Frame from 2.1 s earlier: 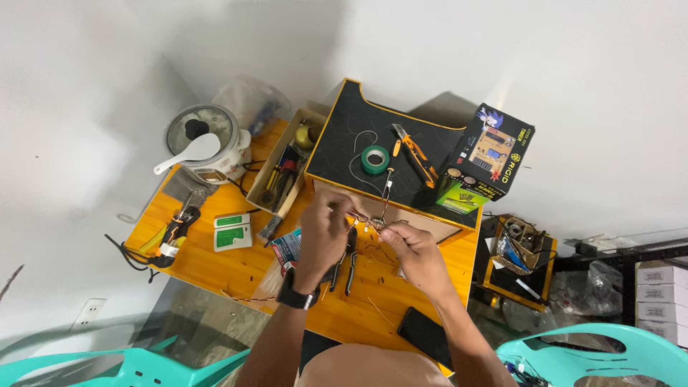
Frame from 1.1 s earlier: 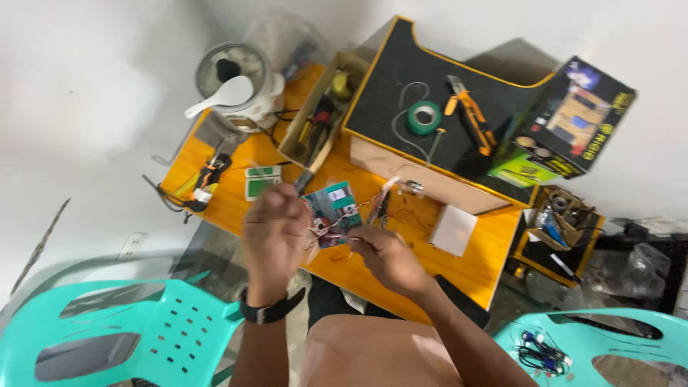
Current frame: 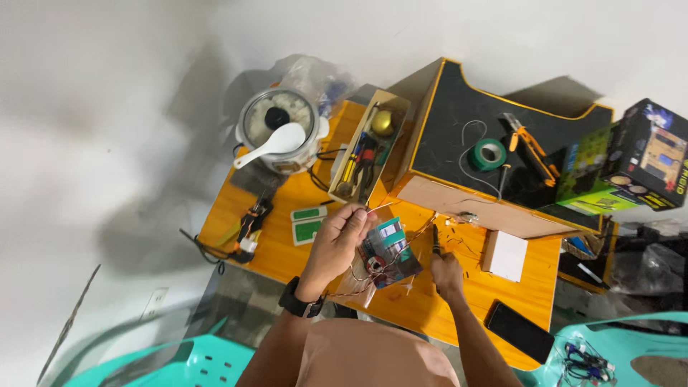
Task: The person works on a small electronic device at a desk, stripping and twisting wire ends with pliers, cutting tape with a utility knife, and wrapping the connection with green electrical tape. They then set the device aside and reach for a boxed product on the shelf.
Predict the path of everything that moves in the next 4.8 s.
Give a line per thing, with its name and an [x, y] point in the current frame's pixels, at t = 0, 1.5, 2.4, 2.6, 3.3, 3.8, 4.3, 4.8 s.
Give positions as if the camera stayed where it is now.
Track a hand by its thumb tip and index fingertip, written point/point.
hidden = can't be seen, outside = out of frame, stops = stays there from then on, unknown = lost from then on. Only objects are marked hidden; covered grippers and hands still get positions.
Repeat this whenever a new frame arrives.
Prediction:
twisted red, white and black wires: [360, 282] [395, 287] [369, 235] [365, 238] [392, 229] [418, 217] [427, 215] [428, 217]
black-handled wire stripper pliers: [436, 245] [429, 243] [403, 203] [404, 206] [434, 215] [449, 226] stops
left hand: [363, 212]/[374, 219] [403, 231]/[405, 233] [370, 243]/[368, 239] [373, 244]/[370, 239] [404, 236]/[406, 228] [435, 223]/[428, 209] [439, 219]/[432, 206] [442, 222]/[436, 207]
right hand: [429, 251]/[436, 255] [422, 274]/[435, 265] [382, 237]/[378, 234] [385, 239]/[379, 234] [423, 242]/[414, 237] [446, 257]/[440, 226] [452, 257]/[458, 217] [454, 260]/[456, 212]

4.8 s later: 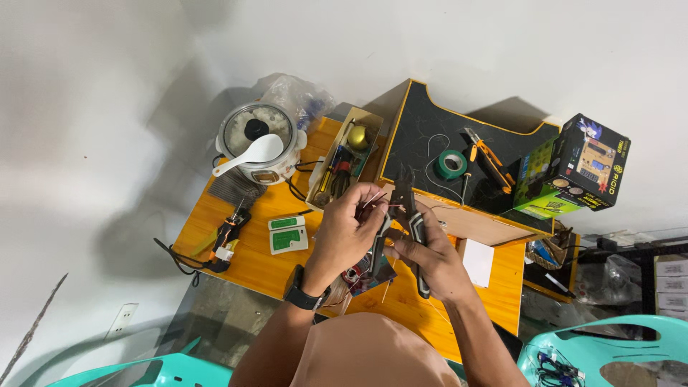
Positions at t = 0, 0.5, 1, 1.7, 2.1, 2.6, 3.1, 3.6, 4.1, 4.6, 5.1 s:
twisted red, white and black wires: [374, 201] [376, 202] [376, 205] [375, 215] [384, 202] [385, 207] [386, 203] stops
black-handled wire stripper pliers: [404, 219] [402, 221] [400, 223] [405, 230] [430, 211] [428, 206] [416, 214] [437, 202] [415, 215] [411, 218] [410, 219]
left hand: [385, 205]/[381, 193] [388, 206]/[382, 192] [392, 208]/[383, 194] [402, 219]/[376, 227] [395, 219]/[378, 207] [391, 210]/[391, 211] [396, 207]/[394, 209] [395, 208]/[400, 201] [392, 203]/[389, 202] stops
right hand: [400, 243]/[403, 202] [397, 246]/[408, 196] [389, 244]/[394, 199] [397, 237]/[389, 233] [406, 216]/[407, 205] [407, 212]/[407, 209] [406, 244]/[398, 220] [415, 214]/[409, 200] [413, 236]/[407, 223] [406, 239]/[406, 202] [404, 242]/[410, 193]

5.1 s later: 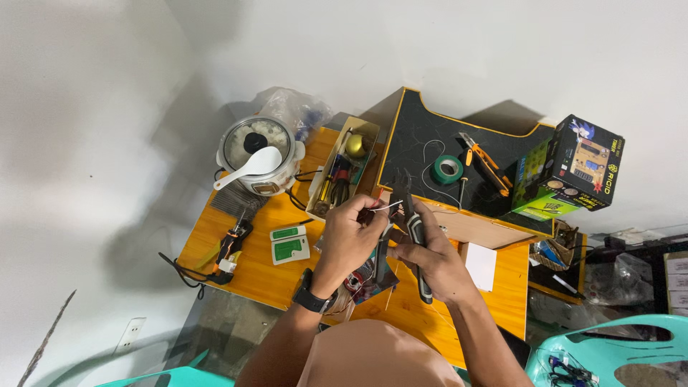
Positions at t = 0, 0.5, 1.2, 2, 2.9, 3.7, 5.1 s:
twisted red, white and black wires: [382, 207] [381, 209] [377, 204] [384, 207] [385, 206] [382, 208] [341, 270]
black-handled wire stripper pliers: [404, 226] [403, 225] [398, 231] [421, 211] [409, 222] [404, 225] [408, 268]
left hand: [384, 211]/[382, 208] [386, 211]/[383, 207] [384, 208]/[381, 228] [382, 212]/[379, 217] [388, 211]/[384, 207] [389, 213]/[385, 210] [332, 235]/[333, 235]
right hand: [399, 249]/[404, 199] [399, 250]/[405, 200] [391, 253]/[394, 210] [406, 218]/[403, 219] [409, 250]/[405, 230] [402, 253]/[400, 237] [402, 278]/[408, 275]

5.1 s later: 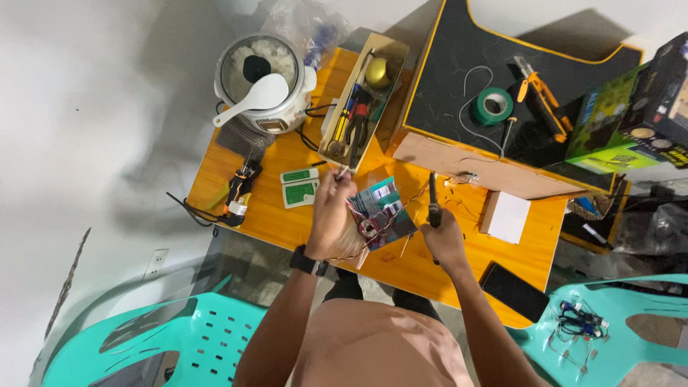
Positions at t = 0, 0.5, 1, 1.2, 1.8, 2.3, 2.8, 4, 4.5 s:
twisted red, white and black wires: [360, 220] [390, 208] [423, 210] stops
green electrical tape roll: [492, 105] [492, 105] [492, 105] [492, 105] [520, 101] [558, 160] [496, 151] [545, 165] [506, 149]
left hand: [350, 180]/[352, 179] [389, 169]/[390, 158] [428, 170]/[424, 145] [480, 144]/[486, 126] [546, 123]/[563, 105] [580, 172]/[597, 156] [526, 142]/[529, 113] [563, 181]/[573, 160] [509, 122]/[512, 121]
right hand: [427, 224]/[433, 221] [425, 240]/[439, 229] [455, 233]/[459, 230] [479, 229]/[481, 225] [549, 200]/[549, 198] [643, 181]/[679, 135] [570, 199]/[603, 161] [581, 198]/[619, 153] [535, 169]/[560, 145]

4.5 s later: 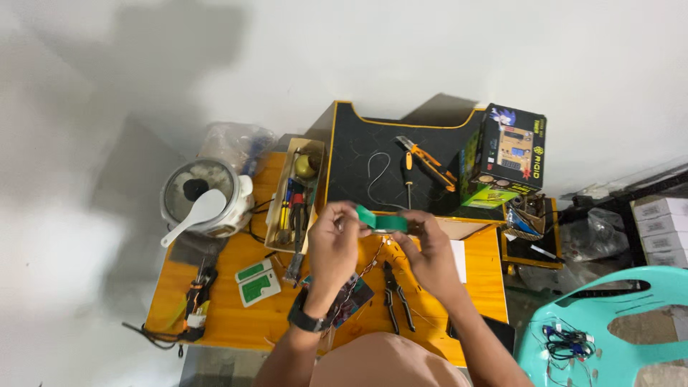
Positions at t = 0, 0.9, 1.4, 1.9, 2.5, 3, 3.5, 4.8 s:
green electrical tape roll: [387, 224] [376, 245] [370, 245] [356, 241] [362, 244] [372, 250] [356, 256] [365, 266]
orange and black utility knife: [428, 163] [428, 163] [428, 163] [419, 154] [391, 217] [388, 214] [398, 219] [387, 219]
left hand: [356, 213]/[359, 212] [394, 227]/[381, 216] [379, 212]/[387, 209] [357, 212]/[366, 210] [357, 222]/[362, 204] [366, 227]/[372, 207] [354, 231]/[346, 207] [370, 257]/[350, 213]
right hand: [393, 237]/[400, 217] [393, 206]/[391, 207] [396, 185]/[395, 182] [426, 177]/[435, 157] [391, 226]/[389, 209] [393, 225]/[383, 207] [385, 236]/[386, 216] [371, 239]/[373, 236]

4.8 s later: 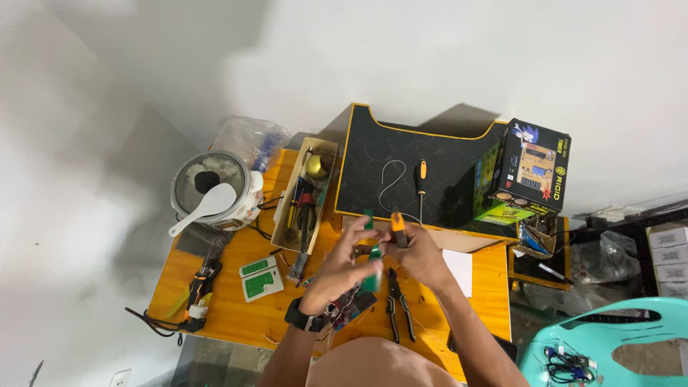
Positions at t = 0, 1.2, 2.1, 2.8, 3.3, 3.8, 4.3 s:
green electrical tape roll: [372, 273] [369, 276] [351, 267] [339, 271] [358, 261] [370, 250] [375, 254]
orange and black utility knife: [399, 229] [408, 233] [417, 232] [358, 223] [382, 223] [380, 236] [398, 225]
left hand: [378, 266]/[363, 220] [369, 252]/[379, 233] [358, 246]/[359, 213] [345, 251]/[339, 220] [355, 244]/[338, 208] [366, 234]/[345, 208] [367, 252]/[349, 200]
right hand: [381, 249]/[384, 245] [398, 246]/[400, 228] [406, 250]/[406, 237] [363, 238]/[360, 205] [362, 251]/[367, 229] [364, 249]/[364, 232] [378, 237]/[376, 241]

